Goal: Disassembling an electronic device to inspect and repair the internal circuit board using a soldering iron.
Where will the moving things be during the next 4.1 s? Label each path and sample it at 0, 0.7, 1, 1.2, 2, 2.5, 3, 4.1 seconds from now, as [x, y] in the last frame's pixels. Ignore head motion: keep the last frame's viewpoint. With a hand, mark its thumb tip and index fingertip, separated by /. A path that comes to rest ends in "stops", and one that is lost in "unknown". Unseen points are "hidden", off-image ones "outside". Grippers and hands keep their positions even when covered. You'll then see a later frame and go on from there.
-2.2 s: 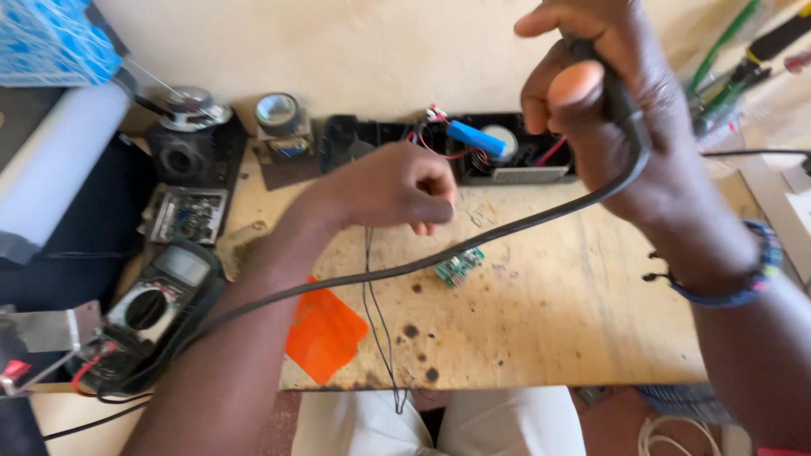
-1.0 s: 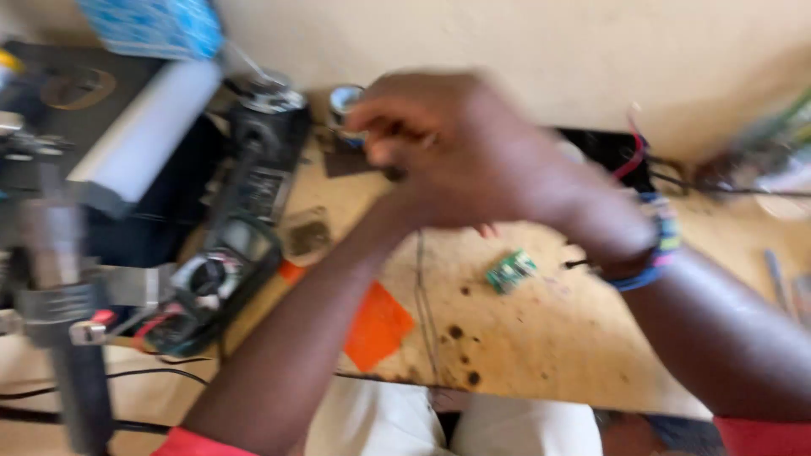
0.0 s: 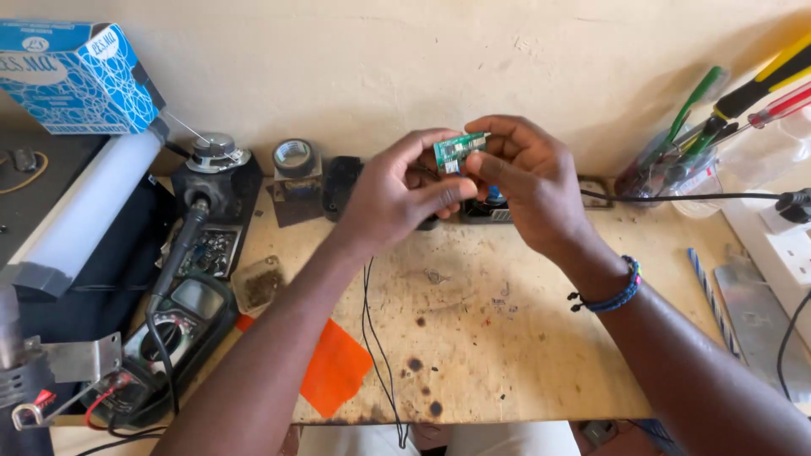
small green circuit board: [460, 152] [460, 165] [463, 165] [463, 169] [476, 178] stops
left hand: [467, 186]/[455, 140] [468, 185]/[460, 142] [471, 185]/[464, 147] [472, 188]/[463, 150] [478, 197]/[469, 155] stops
right hand: [471, 166]/[469, 129] [496, 165]/[479, 138] [497, 163]/[477, 139] [500, 164]/[479, 140] [512, 170]/[490, 146] stops

